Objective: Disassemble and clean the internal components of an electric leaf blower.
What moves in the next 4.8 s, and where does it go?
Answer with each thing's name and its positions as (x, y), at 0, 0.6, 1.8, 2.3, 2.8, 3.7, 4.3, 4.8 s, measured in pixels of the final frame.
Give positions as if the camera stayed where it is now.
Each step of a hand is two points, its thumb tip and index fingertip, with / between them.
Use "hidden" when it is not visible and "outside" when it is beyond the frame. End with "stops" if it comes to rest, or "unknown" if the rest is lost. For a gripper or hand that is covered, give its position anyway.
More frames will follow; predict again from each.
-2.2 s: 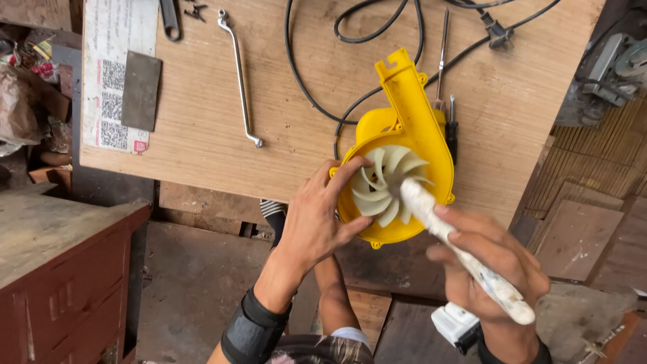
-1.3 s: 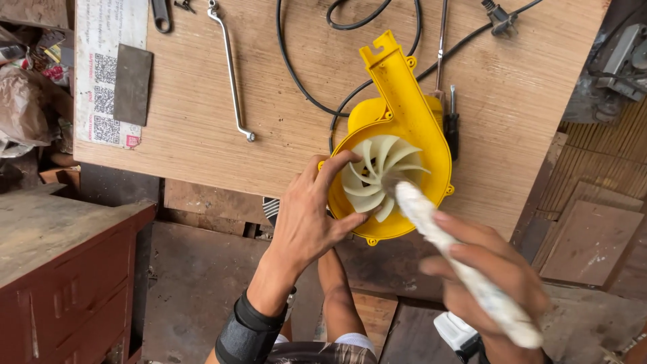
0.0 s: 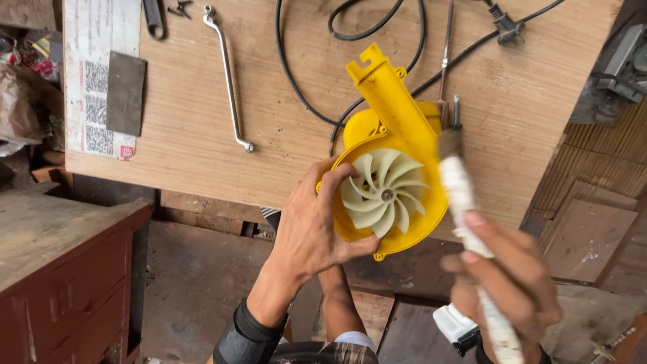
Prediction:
white-handled paintbrush: (471, 233) (495, 171) (484, 170) stops
short black-handled screwdriver: (456, 116) (456, 116) (496, 239) (446, 221) (435, 213) (467, 233) (436, 229) (442, 235)
yellow C-shaped handle cover: hidden (446, 130) (442, 134) (432, 128) (426, 122) (429, 115) (436, 118) (434, 120)
left hand: (372, 236)/(350, 167) (382, 235)/(350, 149) (382, 227)/(354, 144) (375, 230)/(348, 142) (371, 231)/(346, 146) (368, 231)/(344, 143) (382, 221)/(364, 131) (378, 232)/(368, 136)
right hand: (451, 257)/(472, 253) (464, 215)/(465, 184) (483, 255)/(510, 252) (429, 230)/(440, 218) (422, 217)/(430, 214) (438, 241)/(459, 233) (408, 236)/(426, 230) (412, 238)/(426, 234)

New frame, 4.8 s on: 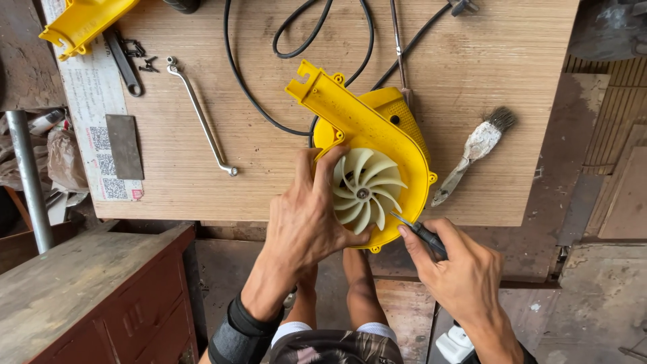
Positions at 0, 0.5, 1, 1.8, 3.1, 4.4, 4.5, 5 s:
yellow leaf blower body with white fan: (372, 168) (367, 166) (364, 168) (364, 169) (362, 167) (311, 181) stops
short black-handled screwdriver: (422, 234) (447, 223) (431, 222) (430, 229) (401, 208) (428, 213) (425, 212) (417, 218)
yellow C-shaped handle cover: (402, 115) (401, 116) (397, 116) (400, 120) hidden (366, 147) (365, 146) (358, 156)
left hand: (367, 234)/(338, 144) (338, 236)/(328, 145) (330, 203)/(307, 163) (343, 224)/(311, 164) (347, 227)/(302, 164) (283, 212)/(253, 169) (280, 209)/(252, 167) (280, 206)/(269, 167)
right hand: (406, 235)/(423, 228) (434, 232)/(458, 218) (419, 231)/(437, 213) (414, 236)/(436, 215) (388, 216)/(410, 197) (389, 209)/(410, 219) (383, 212)/(410, 220) (381, 226)/(401, 224)

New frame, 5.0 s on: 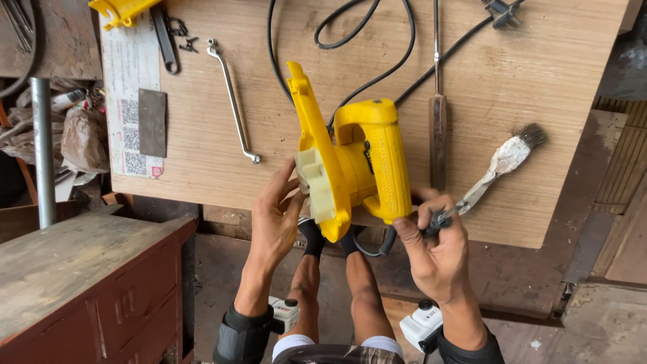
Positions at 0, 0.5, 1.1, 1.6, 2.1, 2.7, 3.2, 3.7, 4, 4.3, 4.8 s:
yellow leaf blower body with white fan: (337, 170) (356, 177) (367, 172) (366, 172) (372, 179) (383, 180) (378, 165) (368, 169) (365, 164) (336, 156) (337, 166)
short black-handled screwdriver: (440, 219) (429, 231) (424, 238) (413, 249) (409, 246) (408, 234) (450, 236) (432, 160) (427, 158) (424, 158) (413, 145)
yellow C-shaped handle cover: (385, 154) (384, 170) (394, 169) (398, 168) (404, 174) (415, 173) (411, 153) (399, 151) (390, 147) (375, 147) (381, 149)
left hand: (299, 196)/(294, 156) (379, 220)/(362, 157) (393, 230)/(388, 111) (388, 226)/(393, 104) (391, 229)/(402, 109) (399, 231)/(404, 107) (398, 224)/(381, 84) (394, 222)/(376, 90) (386, 220)/(363, 91) (357, 204)/(330, 75) (341, 133)/(304, 120)
right hand: (402, 223)/(421, 225) (394, 231)/(409, 222) (419, 251)/(419, 210) (404, 256)/(414, 226) (401, 252)/(413, 226) (406, 240)/(405, 227) (446, 242)/(438, 226) (400, 177)/(422, 174) (401, 169)/(417, 169) (397, 171)/(417, 170) (369, 165)/(408, 146)

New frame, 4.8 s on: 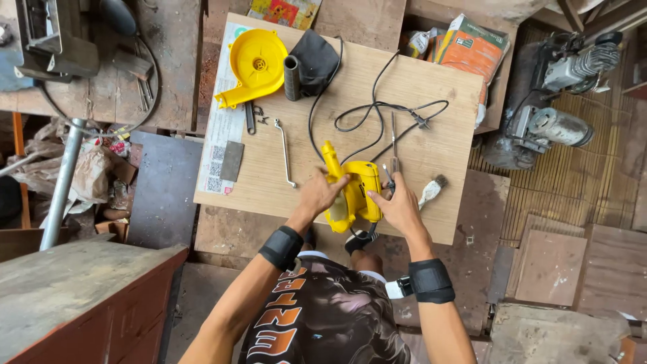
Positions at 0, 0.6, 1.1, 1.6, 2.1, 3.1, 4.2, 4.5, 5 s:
yellow leaf blower body with white fan: (347, 195) (353, 180) (358, 187) (361, 189) (364, 188) (353, 189) (342, 185) (345, 188) (337, 185)
short black-handled screwdriver: (389, 182) (391, 197) (387, 185) (381, 176) (386, 176) (413, 218) (406, 214) stops
yellow C-shaped handle cover: (371, 186) (370, 171) (367, 181) (370, 184) (367, 180) (360, 172) (343, 166) (344, 170) (340, 171)
left hand: (347, 178)/(322, 171) (355, 174)/(339, 158) (363, 196)/(344, 175) (368, 212)/(359, 175) (369, 208)/(360, 167) (338, 175)/(334, 161) (318, 162)/(312, 157) (324, 165)/(319, 163) (313, 161)/(318, 164)
right hand: (369, 191)/(387, 183) (373, 206)/(389, 198) (387, 184)/(388, 180) (380, 172)/(378, 176) (378, 180)/(384, 173) (413, 219)/(412, 214) (404, 216)/(406, 207) (402, 216)/(400, 207) (402, 215)/(396, 213)

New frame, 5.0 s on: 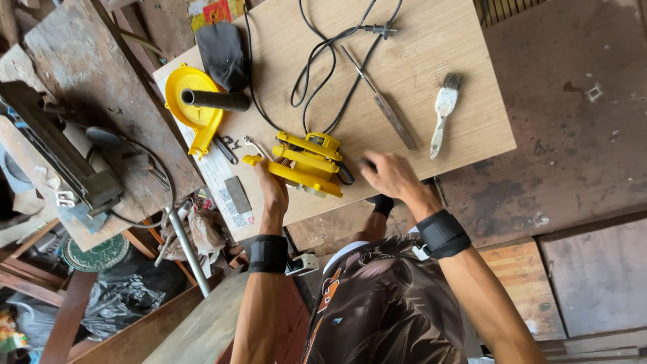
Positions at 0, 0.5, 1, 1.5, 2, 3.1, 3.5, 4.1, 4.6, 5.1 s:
yellow leaf blower body with white fan: (304, 165) (299, 167) (297, 172) (288, 191) (285, 199) (283, 195) (277, 188) (290, 177) (308, 174) (295, 172)
short black-handled screwdriver: (369, 164) (319, 185) (308, 193) (334, 173) (368, 133) (205, 96) (233, 122) (281, 142) (347, 165) (340, 167)
yellow C-shaped handle cover: (309, 146) (314, 140) (287, 159) (293, 148) (341, 93) (356, 88) stops
black Stanley dust bag: (223, 56) (223, 56) (223, 56) (223, 56) (223, 56) (211, 60) (223, 87) (220, 126) stops
left hand: (261, 160)/(278, 155) (257, 163)/(257, 155) (267, 164)/(265, 156) (253, 175)/(247, 170) (248, 193)/(264, 191) (259, 196)/(275, 189) (254, 189)/(275, 184) (254, 167)/(276, 179) (285, 146)/(283, 134) (265, 147)/(278, 163)
right hand: (362, 167)/(362, 165) (311, 190)/(315, 173) (296, 197)/(304, 185) (311, 178)/(321, 170) (360, 136)/(368, 130) (212, 103)/(201, 85) (232, 133)/(233, 121) (268, 154)/(281, 141) (335, 172)/(346, 162) (329, 176)/(341, 169)

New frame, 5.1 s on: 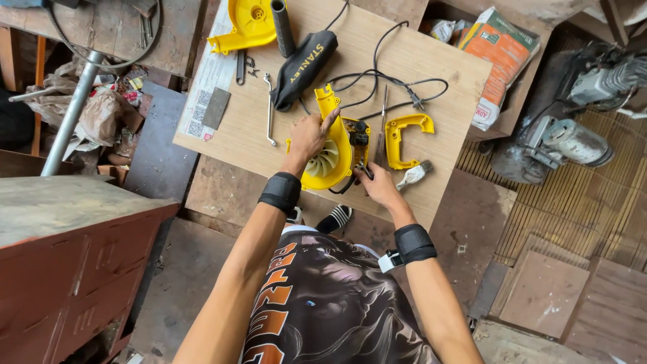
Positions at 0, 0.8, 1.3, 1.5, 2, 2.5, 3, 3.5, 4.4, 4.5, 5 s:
yellow leaf blower body with white fan: (333, 149) (331, 153) (327, 152) (328, 152) (331, 153) (332, 154) (333, 153) (336, 154) (334, 149) (331, 148) (350, 146)
short black-handled screwdriver: (366, 171) (373, 166) (369, 149) (364, 150) (368, 153) (369, 154) (370, 150) (375, 153) (376, 166) (377, 165) (375, 152)
left hand: (337, 114)/(321, 132) (326, 123)/(325, 133) (324, 128)/(327, 136) (325, 127)/(329, 135) (329, 133)/(332, 137) (332, 131)/(333, 138) (332, 133)/(332, 139) (334, 133)/(334, 138) (347, 126)/(338, 128) (344, 129)/(328, 134) (365, 168)/(346, 118)
right hand: (356, 170)/(363, 173) (359, 163)/(372, 159) (353, 148)/(365, 133) (354, 148)/(359, 138) (358, 149)/(361, 139) (359, 150)/(363, 141) (358, 147)/(365, 136) (364, 151)/(369, 139) (373, 169)/(376, 155) (375, 172)/(377, 154) (369, 163)/(373, 153)

